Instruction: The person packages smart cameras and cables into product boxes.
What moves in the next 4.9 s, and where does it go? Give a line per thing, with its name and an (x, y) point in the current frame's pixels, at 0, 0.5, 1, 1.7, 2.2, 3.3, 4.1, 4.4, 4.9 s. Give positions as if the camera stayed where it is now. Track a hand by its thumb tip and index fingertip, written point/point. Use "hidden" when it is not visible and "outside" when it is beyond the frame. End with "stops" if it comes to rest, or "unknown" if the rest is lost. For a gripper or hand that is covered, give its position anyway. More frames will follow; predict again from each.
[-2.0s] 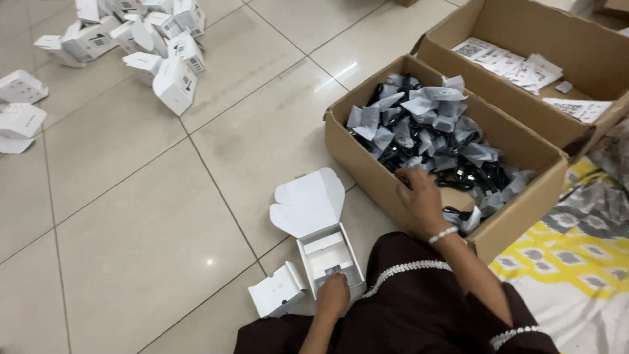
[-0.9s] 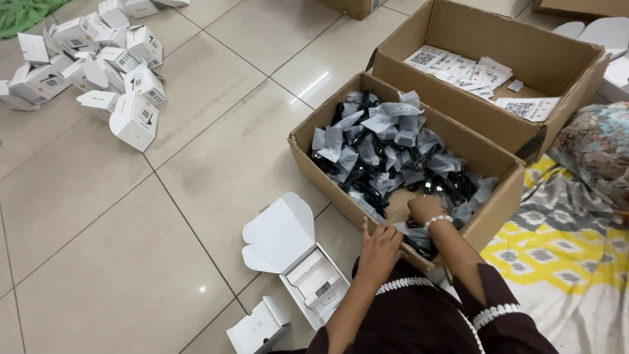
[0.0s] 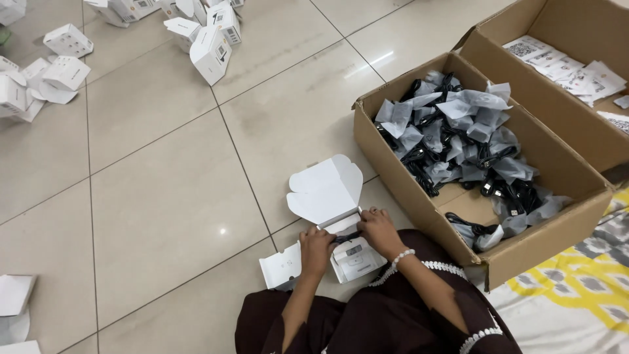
white cardboard insert: (281, 267) (281, 267) (281, 267) (281, 267) (281, 267) (281, 267) (286, 270) (287, 263) (350, 242)
power adapter in translucent wrap: hidden hidden hidden (397, 209) (337, 244) (350, 249) (343, 245) (343, 245) hidden
left hand: (338, 243)/(337, 238) (386, 218)/(388, 211) (442, 204)/(436, 192) (409, 224)/(402, 201) (337, 249)/(333, 217) (338, 255)/(339, 253) (284, 283)/(253, 245) (276, 294)/(260, 252) (336, 267)/(319, 224)
right hand: (362, 233)/(362, 229) (392, 206)/(393, 199) (438, 172)/(434, 167) (416, 184)/(411, 177) (351, 235)/(361, 249) (357, 251)/(348, 236) (312, 276)/(293, 236) (314, 272)/(298, 235) (382, 249)/(368, 212)

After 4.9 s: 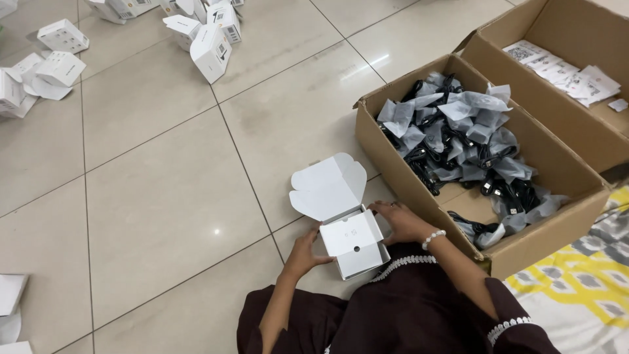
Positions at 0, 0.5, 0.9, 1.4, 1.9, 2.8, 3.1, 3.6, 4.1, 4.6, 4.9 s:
white product box with hinged lid: (349, 231) (349, 231) (349, 231) (343, 229) (353, 236) (354, 232) (335, 228) (329, 248) stops
left hand: (338, 261)/(321, 220) (351, 259)/(324, 208) (345, 255)/(308, 219) (310, 217)/(308, 214) (340, 239)/(333, 231) (348, 265)/(323, 219) (337, 265)/(323, 235) (305, 239)/(302, 236) (309, 246)/(307, 231) (309, 250)/(303, 228) (310, 256)/(304, 230)
right hand: (382, 243)/(369, 208) (374, 260)/(365, 197) (354, 243)/(367, 187) (366, 191)/(364, 190) (370, 230)/(366, 218) (380, 254)/(373, 212) (363, 260)/(352, 231) (345, 229)/(347, 214) (354, 238)/(347, 217) (352, 235)/(345, 214) (354, 241)/(346, 218)

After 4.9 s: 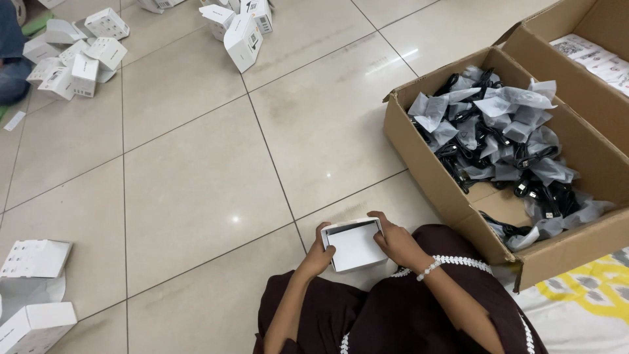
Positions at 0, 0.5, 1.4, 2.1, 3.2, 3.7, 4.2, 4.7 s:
white product box with hinged lid: (355, 245) (356, 252) (359, 254) (471, 241) outside hidden hidden hidden
left hand: (332, 248)/(327, 223) (316, 240)/(329, 232) (351, 281)/(334, 244) (465, 271)/(449, 248) (322, 248)/(322, 239) (281, 267)/(281, 262) (283, 268)/(283, 266) (288, 261)/(288, 260)
right hand: (377, 236)/(371, 213) (378, 229)/(365, 220) (377, 251)/(373, 226) (509, 303)/(498, 260) (481, 289)/(485, 278) (366, 251)/(364, 244) (361, 247)/(358, 232) (365, 259)/(358, 238)

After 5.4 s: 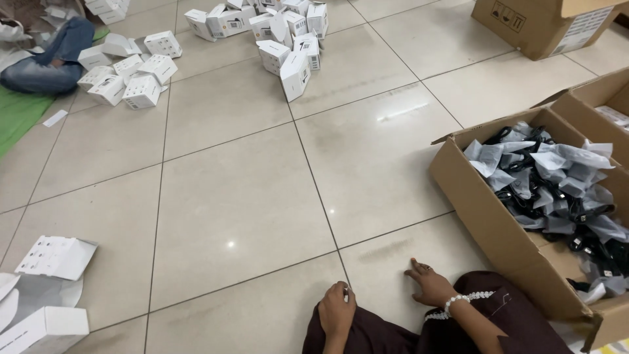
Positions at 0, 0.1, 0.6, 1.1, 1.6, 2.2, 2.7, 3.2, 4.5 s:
left hand: (349, 292)/(345, 292) (349, 291)/(345, 292) (346, 293)/(342, 288) (346, 298)/(341, 289) (345, 293)/(338, 287) (356, 300)/(349, 291) (370, 309)/(361, 288) (381, 305)/(376, 292) (379, 308)/(378, 297)
right hand: (415, 298)/(406, 272) (415, 299)/(405, 272) (411, 283)/(406, 268) (411, 284)/(407, 269) (412, 287)/(407, 272) (414, 290)/(408, 271) (417, 298)/(411, 281) (418, 301)/(412, 287) (414, 297)/(408, 284)

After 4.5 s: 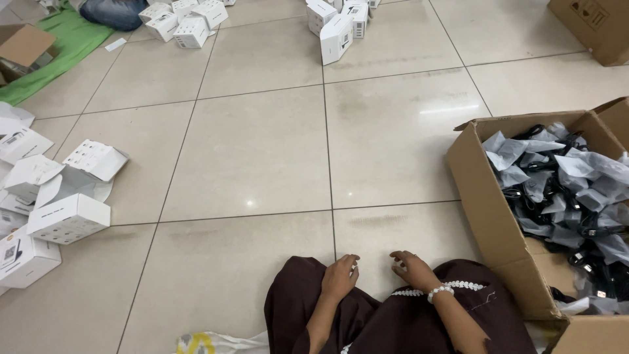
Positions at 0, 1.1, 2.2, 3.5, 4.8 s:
white product box with hinged lid: hidden hidden hidden (256, 260) (374, 226)
left hand: (355, 267)/(357, 259) (354, 267)/(356, 259) (355, 268)/(357, 260) (292, 225)/(262, 205) (372, 242)/(341, 233)
right hand: (392, 269)/(391, 257) (395, 259)/(395, 248) (392, 260)/(392, 250) (373, 261)/(372, 254) (392, 239)/(410, 236)

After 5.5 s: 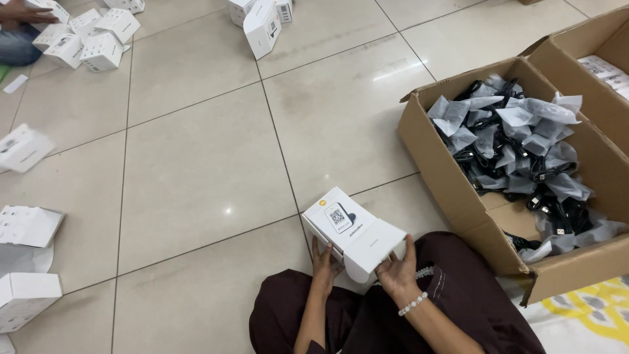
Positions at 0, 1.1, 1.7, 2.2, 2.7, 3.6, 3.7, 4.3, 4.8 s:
white product box with hinged lid: (352, 234) (357, 231) (345, 228) (356, 229) (365, 225) (374, 238) (378, 238) (382, 234) (382, 234)
white cardboard insert: hidden hidden (350, 229) (351, 227) (285, 235) (298, 247) stops
coiled black USB cable: hidden hidden hidden hidden hidden (468, 164) (465, 165) (402, 220) (368, 240)
left hand: (332, 243)/(313, 239) (341, 252)/(325, 240) (345, 252)/(330, 241) (341, 253)/(325, 239) (361, 265)/(349, 247) (393, 275)/(389, 270) (390, 282)/(389, 274) (393, 255)/(393, 240) (363, 249)/(364, 251)
right hand: (399, 238)/(384, 247) (338, 225)/(337, 209) (371, 221)/(365, 212) (372, 243)/(351, 204) (301, 253)/(291, 218) (471, 173)/(462, 151) (471, 170)/(464, 155) (405, 217)/(410, 202) (383, 246)/(381, 243)

